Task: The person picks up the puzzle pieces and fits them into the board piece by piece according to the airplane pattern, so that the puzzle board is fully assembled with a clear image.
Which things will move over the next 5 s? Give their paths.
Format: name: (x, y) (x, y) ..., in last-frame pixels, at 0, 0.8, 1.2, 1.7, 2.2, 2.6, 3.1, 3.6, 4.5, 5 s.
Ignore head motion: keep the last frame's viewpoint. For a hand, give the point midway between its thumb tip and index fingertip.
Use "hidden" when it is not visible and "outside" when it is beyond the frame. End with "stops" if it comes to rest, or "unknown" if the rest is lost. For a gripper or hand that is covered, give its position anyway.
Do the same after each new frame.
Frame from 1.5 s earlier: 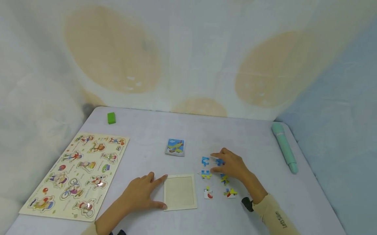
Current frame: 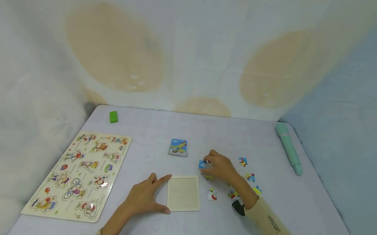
blue corner puzzle piece with cloud: (204, 165) (174, 183) stops
blue sky edge puzzle piece: (224, 163) (224, 163) (224, 163) (224, 163) (224, 163) (224, 163) (225, 162) (225, 163) (225, 163) (216, 167)
right hand: (203, 167) (175, 184) (177, 194) (178, 193) (198, 178) (216, 167) (225, 163) (227, 164) (226, 166) (218, 170)

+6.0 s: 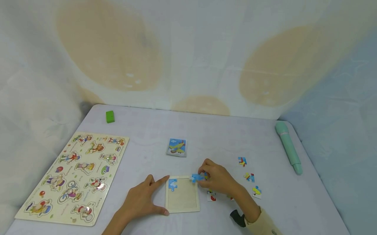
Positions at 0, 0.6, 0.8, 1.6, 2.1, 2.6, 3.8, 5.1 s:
blue sky edge puzzle piece: (197, 178) (189, 182) (186, 182) (181, 183) stops
right hand: (199, 179) (191, 183) (189, 183) (184, 183) (182, 191) (182, 193) (230, 172) (244, 162)

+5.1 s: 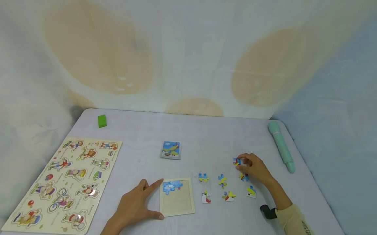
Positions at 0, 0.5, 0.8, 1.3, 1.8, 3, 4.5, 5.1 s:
puzzle piece with red tail fin: (237, 162) (239, 162) (239, 162) (224, 167) (215, 172) (190, 182) (184, 184) (183, 184)
right hand: (238, 162) (239, 163) (238, 163) (224, 169) (215, 174) (191, 185) (177, 195) (176, 195)

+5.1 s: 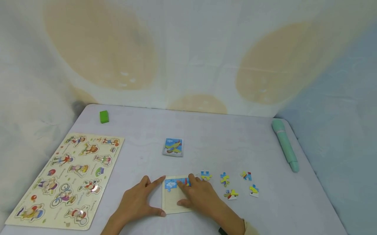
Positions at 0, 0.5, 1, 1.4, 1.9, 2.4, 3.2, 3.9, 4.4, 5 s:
blue and yellow edge puzzle piece: (206, 176) (206, 176) (206, 175) (206, 175) (205, 176) (203, 179) (191, 187) (176, 193) (170, 193) (170, 193)
right hand: (178, 192) (193, 183) (207, 178) (208, 178) (208, 179) (206, 182) (193, 189) (178, 195) (173, 193) (171, 196)

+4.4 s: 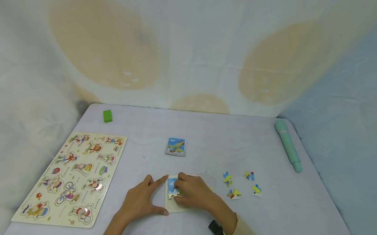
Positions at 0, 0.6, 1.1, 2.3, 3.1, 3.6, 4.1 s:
right hand: (176, 192) (174, 195) (176, 206) (202, 193) (226, 180) stops

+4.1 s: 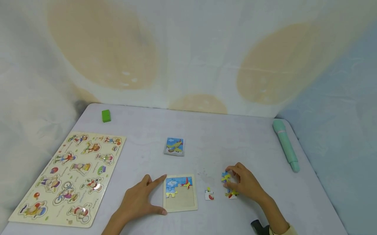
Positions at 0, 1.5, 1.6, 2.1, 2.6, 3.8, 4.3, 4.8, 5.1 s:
yellow fuselage center puzzle piece: (226, 177) (181, 191) stops
right hand: (225, 179) (179, 192) (179, 192) (180, 195) (200, 192) (244, 178) (251, 175) stops

